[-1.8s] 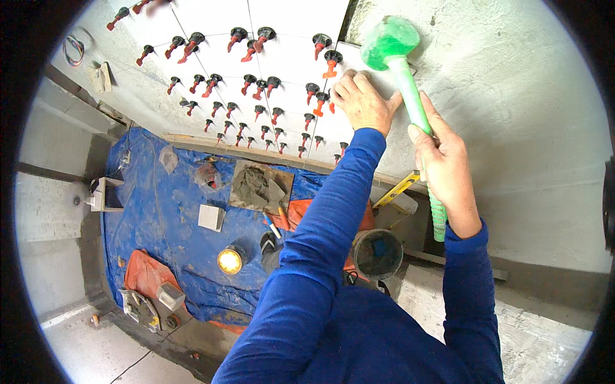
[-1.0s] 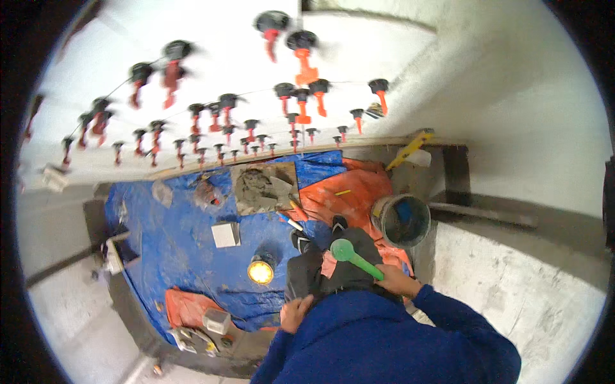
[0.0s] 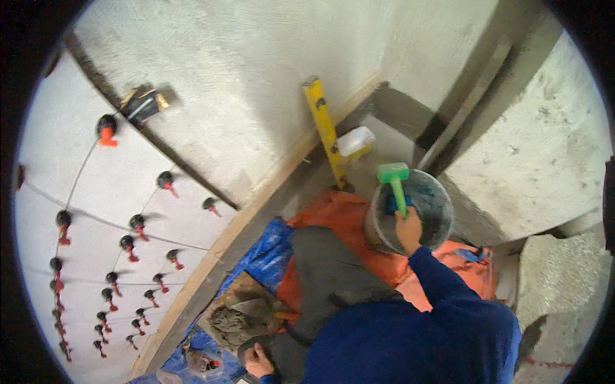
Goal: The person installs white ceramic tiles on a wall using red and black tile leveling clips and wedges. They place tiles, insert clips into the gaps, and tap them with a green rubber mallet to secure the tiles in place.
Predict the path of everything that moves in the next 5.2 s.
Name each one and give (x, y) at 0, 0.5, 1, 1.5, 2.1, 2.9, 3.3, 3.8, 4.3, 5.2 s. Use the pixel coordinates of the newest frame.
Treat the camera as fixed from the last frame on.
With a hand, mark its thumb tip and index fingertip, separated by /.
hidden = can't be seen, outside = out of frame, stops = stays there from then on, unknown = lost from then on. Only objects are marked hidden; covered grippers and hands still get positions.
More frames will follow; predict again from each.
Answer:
green rubber mallet: (398, 192) (399, 187) (401, 174) stops
left hand: (258, 343)/(257, 349) (260, 333)/(258, 339) (257, 333)/(252, 337) (256, 344)/(252, 347) (254, 341)/(251, 345) (213, 345)/(216, 349) unknown
right hand: (399, 212)/(406, 210) (397, 199)/(411, 183) (304, 102)/(309, 79) unknown

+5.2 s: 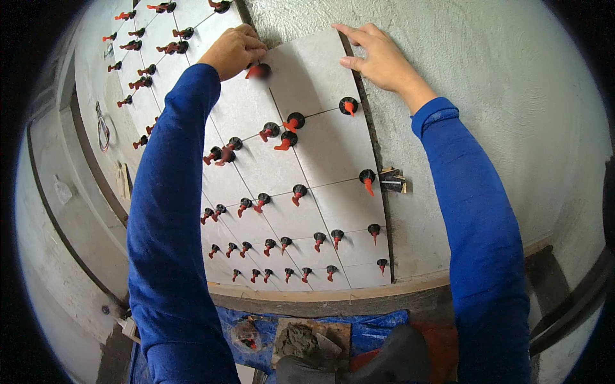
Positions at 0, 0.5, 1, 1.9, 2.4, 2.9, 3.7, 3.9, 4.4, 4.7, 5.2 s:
left hand: (261, 51)/(262, 48) (259, 51)/(268, 49) (260, 50)/(271, 50) (238, 64)/(242, 61) (265, 79)/(253, 70) (259, 72)/(256, 69) (257, 75)/(252, 76) (257, 73)/(252, 74) (259, 67)/(246, 81) stops
right hand: (343, 60)/(335, 27) (345, 60)/(337, 27) (301, 51)/(290, 40) (293, 57)/(280, 44) (284, 72)/(267, 56) (276, 77)/(258, 65) (268, 74)/(261, 66) (267, 74)/(262, 63) (268, 75)/(260, 67) (267, 70)/(260, 66) (264, 69)/(256, 63)

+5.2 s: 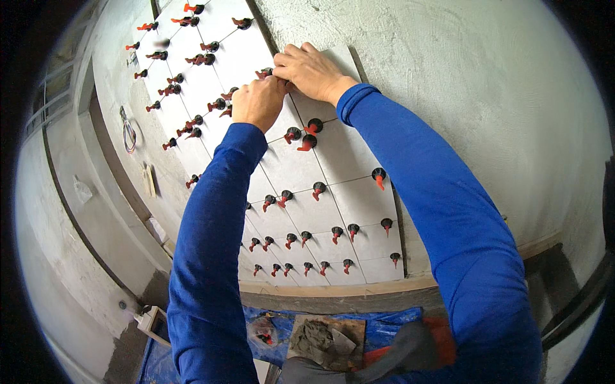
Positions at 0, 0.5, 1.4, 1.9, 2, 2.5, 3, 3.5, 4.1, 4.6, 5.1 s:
orange and black tile leveling clip: (313, 127) (313, 127) (313, 127) (315, 125) (316, 125) (320, 122) (325, 119) (329, 116) (327, 117) (313, 125) (313, 125)
orange and black tile leveling clip: (307, 143) (307, 143) (307, 143) (307, 143) (307, 143) (307, 143) (307, 143) (307, 143) (307, 143) (313, 136) (317, 125)
left hand: (282, 80)/(271, 92) (281, 79)/(272, 93) (304, 148)/(287, 127) (314, 148)/(293, 126) (323, 165)/(306, 152) (329, 129)/(340, 116) (322, 122)/(334, 96) (329, 118)/(333, 94) (327, 116)/(335, 90) (319, 131)/(310, 137) (319, 125)/(314, 134)
right hand: (285, 79)/(278, 75) (282, 78)/(280, 76) (365, 110)/(365, 97) (317, 131)/(319, 121) (319, 127)/(319, 120) (324, 123)/(327, 115) (326, 124)/(339, 116) (329, 120)/(342, 114) (325, 123)/(340, 117) (327, 123)/(310, 121) (327, 118)/(316, 124)

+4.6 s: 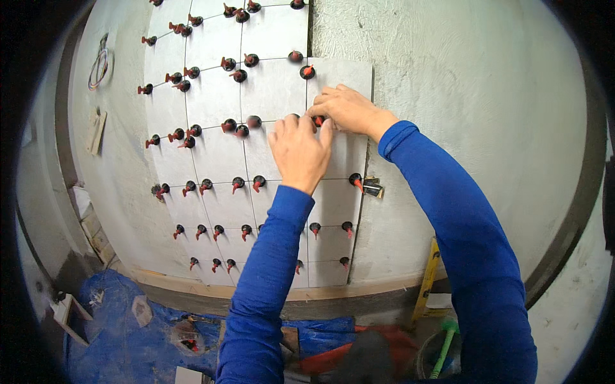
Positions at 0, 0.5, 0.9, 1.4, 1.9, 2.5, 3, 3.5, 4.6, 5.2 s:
left hand: (324, 126)/(310, 128) (318, 121)/(306, 129) (313, 120)/(304, 130) (314, 119)/(302, 129) (308, 131)/(297, 118) (309, 128)/(303, 122) (309, 131)/(304, 124) (316, 127)/(309, 121) (267, 353)/(266, 360) (323, 208)/(337, 216)
right hand: (325, 122)/(310, 115) (323, 118)/(311, 119) (320, 118)/(310, 119) (316, 116)/(310, 116) (317, 121)/(328, 120) (318, 128)/(319, 127) (317, 127)/(320, 127) (318, 126)/(320, 128) (325, 147)/(328, 120) (359, 122)/(373, 130)

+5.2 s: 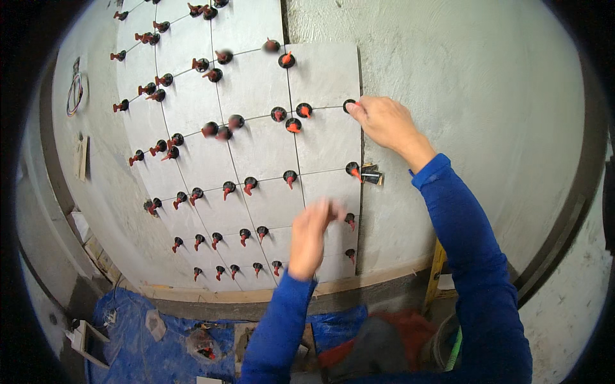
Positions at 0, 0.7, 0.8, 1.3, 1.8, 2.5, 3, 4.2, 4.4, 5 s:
green rubber mallet: (455, 348) (455, 348) (455, 348) (455, 348) (462, 326) (470, 286) (446, 150) (433, 157) (431, 157) (466, 318)
left hand: (321, 204)/(337, 210) (333, 123)/(349, 130) (332, 124)/(348, 130) (306, 117)/(317, 122) (343, 93)/(337, 95) (316, 102)/(354, 82) (326, 123)/(359, 77) (325, 122)/(362, 78) (327, 120)/(365, 79) unknown
right hand: (349, 107)/(366, 114) (359, 99)/(362, 99) (359, 98)/(362, 99) (440, 259)/(439, 260) (466, 309)/(477, 300) (465, 300)/(467, 295) (396, 169)/(405, 147) (392, 159)/(399, 136) (393, 162)/(396, 141) (458, 323)/(466, 318)

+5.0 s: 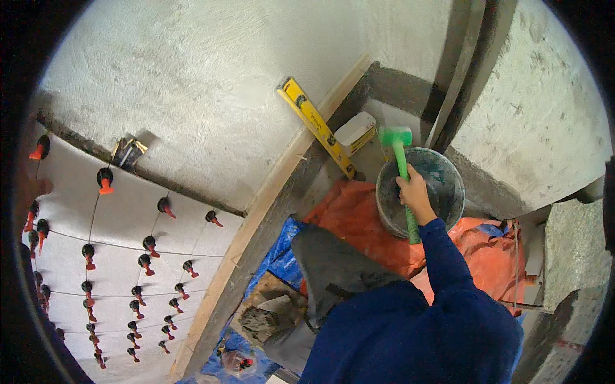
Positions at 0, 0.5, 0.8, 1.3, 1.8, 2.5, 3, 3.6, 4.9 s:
green rubber mallet: (402, 168) (401, 172) (391, 278) stops
orange and black tile leveling clip: (40, 148) (40, 148) (40, 148) (40, 150) (48, 142) (53, 134) stops
right hand: (396, 179)/(402, 165) (398, 181)/(409, 163) (268, 143)/(264, 115) (42, 157)/(55, 129) (48, 140)/(61, 122) (53, 129)/(62, 115) (57, 129)/(68, 113) stops

